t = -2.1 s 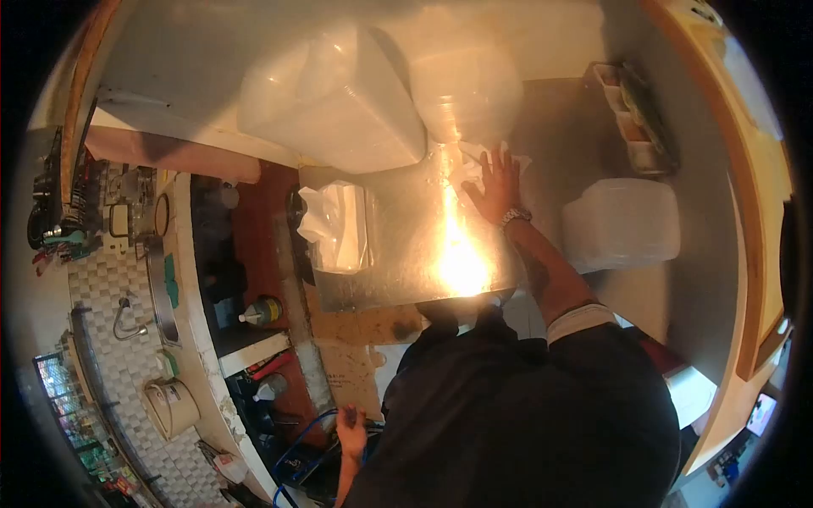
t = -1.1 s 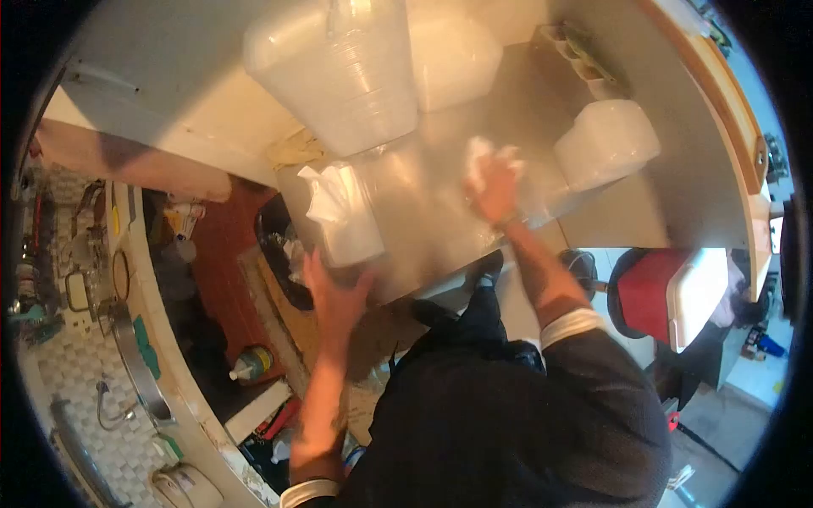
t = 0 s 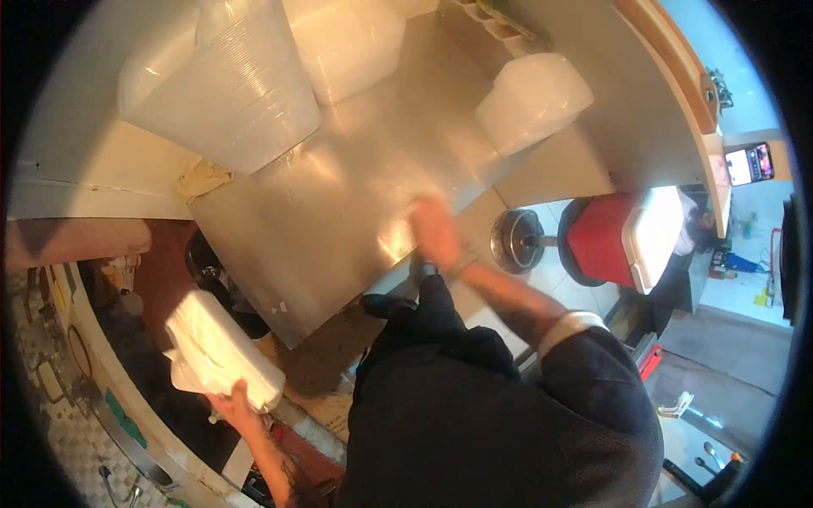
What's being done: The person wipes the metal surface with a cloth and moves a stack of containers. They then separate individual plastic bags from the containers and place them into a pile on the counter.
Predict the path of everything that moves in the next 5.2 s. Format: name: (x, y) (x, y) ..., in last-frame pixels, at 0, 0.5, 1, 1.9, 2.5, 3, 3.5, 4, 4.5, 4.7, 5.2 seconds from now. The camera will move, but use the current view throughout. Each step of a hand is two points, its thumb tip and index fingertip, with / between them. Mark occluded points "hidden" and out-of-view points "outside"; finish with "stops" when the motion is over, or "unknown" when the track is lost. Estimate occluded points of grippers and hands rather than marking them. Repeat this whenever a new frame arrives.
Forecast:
crumpled white paper towel: (417, 213) (295, 290) (412, 136) (247, 229) (234, 289) (385, 230) (318, 239) (257, 249) (207, 258) (207, 258) hidden
pack of white paper towels: (222, 351) (236, 362) (248, 401) (224, 396) (203, 380) (201, 406) (207, 398) (242, 437) (239, 445) (253, 422) (231, 397)
yellow cloth: (202, 179) (202, 179) (202, 179) (202, 179) (202, 179) (202, 179) (202, 179) (202, 179) (197, 179) (227, 245) (422, 112)
left hand: (237, 379)/(204, 363) (254, 391)/(220, 372) (270, 422)/(239, 412) (251, 424)/(225, 408) (222, 410)/(199, 389) (216, 435)/(198, 412) (225, 428)/(201, 404) (264, 459)/(244, 447) (261, 462)/(241, 450) (274, 447)/(254, 434) (251, 423)/(230, 407)
right hand: (414, 219)/(413, 209) (310, 309)/(293, 304) (394, 167)/(390, 140) (230, 246)/(221, 236) (238, 307)/(220, 300) (355, 276)/(345, 234) (288, 346)/(284, 339) (262, 337)/(255, 323) (198, 204)/(186, 188) (223, 254)/(217, 242) (406, 124)/(419, 103)

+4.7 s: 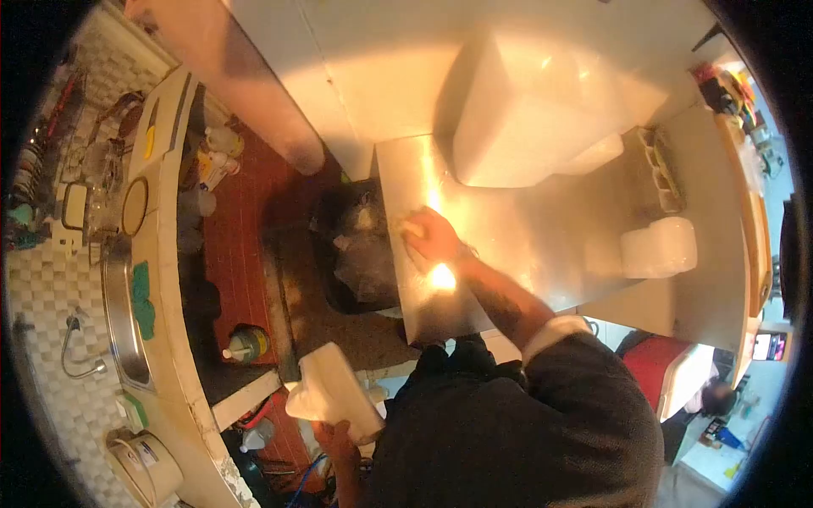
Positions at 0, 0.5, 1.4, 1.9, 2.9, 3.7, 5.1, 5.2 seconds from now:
pack of white paper towels: (333, 391) (345, 359) (438, 340) (479, 318) (481, 304) (329, 313) (445, 223) (457, 206)
yellow cloth: (414, 226) (591, 215) (614, 186) (630, 200) (609, 256) (518, 267) (419, 154) (419, 154)
left hand: (343, 424)/(320, 402) (350, 395)/(328, 369) (422, 382)/(392, 352) (456, 366)/(424, 332) (450, 348)/(425, 308) (299, 352)/(291, 309) (409, 269)/(416, 246) (413, 230)/(425, 203)
right hand: (408, 232)/(405, 217) (579, 218)/(594, 208) (605, 193)/(618, 186) (617, 197)/(627, 201) (601, 269)/(611, 255) (503, 295)/(499, 279) (560, 376)/(569, 359) (541, 419)/(547, 413)

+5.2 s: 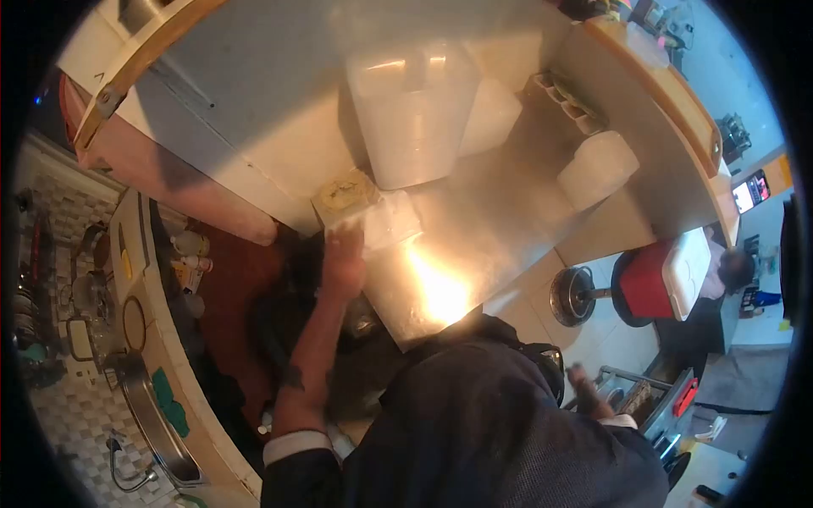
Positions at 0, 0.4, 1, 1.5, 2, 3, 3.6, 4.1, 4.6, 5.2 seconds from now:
tall stack of clear plastic containers: (412, 114) (412, 114) (412, 114) (410, 108) (424, 113) (469, 207) (479, 213) (507, 221) (506, 226) (501, 226)
left hand: (359, 255)/(358, 230) (381, 266)/(366, 256) (508, 138)/(442, 138) (371, 98)/(355, 92) (379, 118)/(376, 109) (454, 183)/(422, 178) (453, 157)/(427, 139) (457, 218)/(434, 192) (440, 244)/(420, 228) (461, 247)/(423, 229)
right hand: (567, 373)/(571, 365) (574, 362)/(572, 358) (554, 252)/(552, 252) (538, 189)/(525, 187) (505, 103)/(495, 105) (534, 234)/(530, 199) (540, 250)/(534, 253) (569, 230)/(562, 220) (592, 223)/(579, 219) (582, 209)/(570, 194)

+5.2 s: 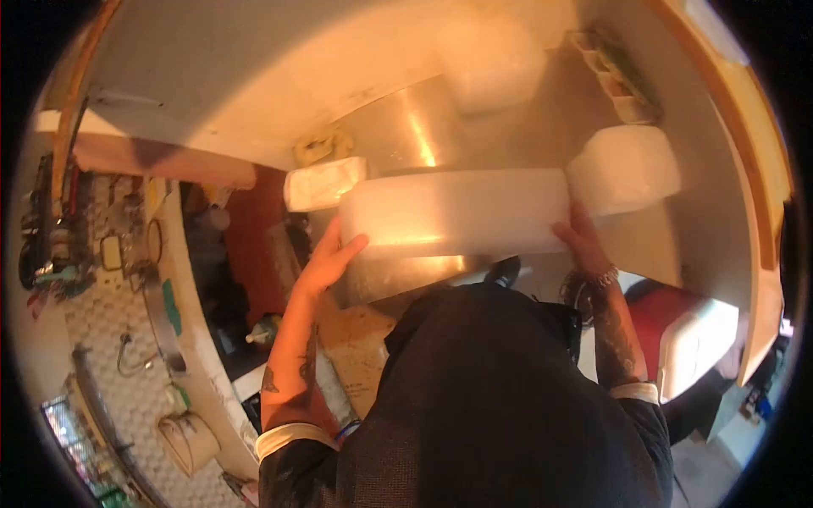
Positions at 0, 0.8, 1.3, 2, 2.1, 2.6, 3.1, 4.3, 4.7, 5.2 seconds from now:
tall stack of clear plastic containers: (455, 213) (448, 217) (458, 213) (475, 210) (473, 215) (484, 209) (474, 214) (449, 218) (435, 216) (430, 218)
clear plastic divided container: hidden hidden hidden hidden hidden hidden hidden (544, 222) (572, 181) (546, 155)
left hand: (363, 236)/(346, 205) (549, 236)/(535, 175) (554, 232)/(547, 177) (463, 236)/(439, 184) (492, 240)/(469, 189) (558, 223)/(537, 171) (551, 231)/(528, 179) (522, 222)/(510, 180) (517, 219)/(505, 179) (519, 222)/(503, 181)
right hand: (559, 225)/(557, 196) (550, 211)/(546, 177) (555, 200)/(552, 177) (544, 210)/(545, 179) (545, 212)/(542, 180) (558, 201)/(553, 176) (542, 207)/(541, 181) (534, 216)/(537, 191) (604, 199)/(593, 189) (537, 219)/(533, 184)

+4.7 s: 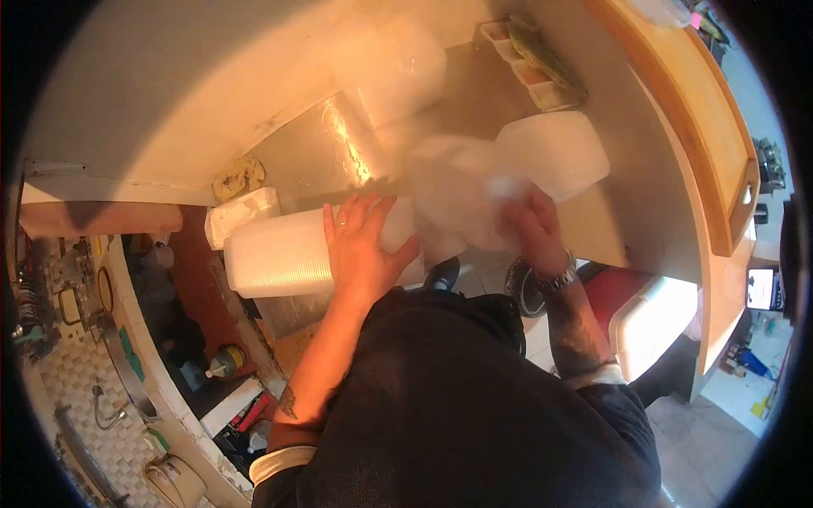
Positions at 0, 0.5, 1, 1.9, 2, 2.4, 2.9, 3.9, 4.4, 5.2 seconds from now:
tall stack of clear plastic containers: (324, 250) (319, 252) (322, 253) (322, 253) (322, 253) (323, 252) (325, 253) (307, 255) stops
clear plastic divided container: (465, 190) (443, 162) (443, 162) (443, 162) (443, 162) (443, 162) (443, 162) hidden hidden hidden
clear plastic divided container: hidden hidden hidden hidden hidden hidden (433, 240) (438, 155) stops
left hand: (411, 239)/(392, 199) (412, 243)/(389, 203) (396, 240)/(378, 204) (403, 239)/(379, 202) (406, 241)/(380, 203) (401, 240)/(383, 203) (400, 240)/(384, 202) (398, 243)/(380, 204) (399, 251)/(381, 201) (385, 245)/(377, 203)
right hand: (503, 205)/(491, 195) (443, 230)/(433, 195) (405, 227)/(403, 199) (409, 223)/(421, 191) (409, 223)/(420, 191) (409, 220)/(418, 189) (415, 219)/(430, 189) (465, 202)/(451, 191) (402, 236)/(403, 239) (397, 237)/(406, 241)

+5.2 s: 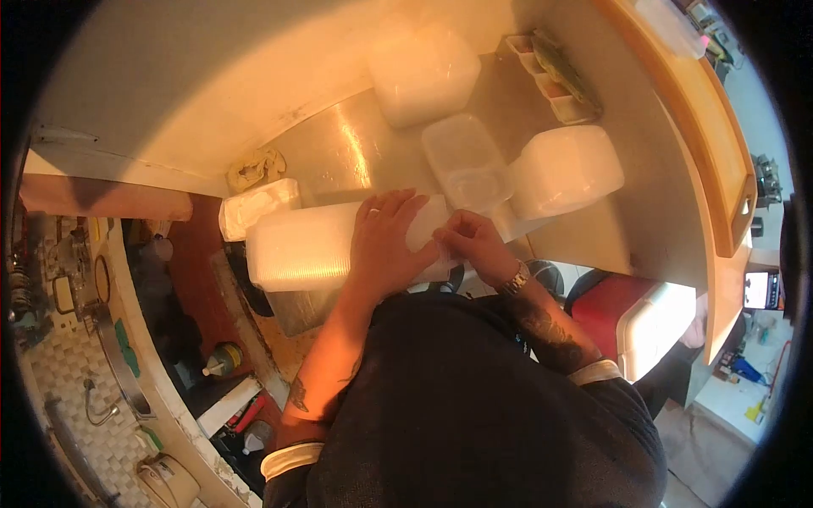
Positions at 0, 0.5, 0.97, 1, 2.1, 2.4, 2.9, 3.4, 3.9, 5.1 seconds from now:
clear plastic divided container: hidden hidden hidden hidden (458, 237) (464, 234) (507, 232) (488, 158) (475, 155) (472, 158)
right hand: (438, 233)/(446, 238) (446, 233)/(455, 237) (447, 232)/(455, 237) (446, 232)/(455, 236) (447, 232)/(456, 237) (462, 228)/(472, 233) (504, 223)/(508, 215) (496, 214)/(492, 204) (492, 212)/(475, 201) (447, 242)/(443, 235)

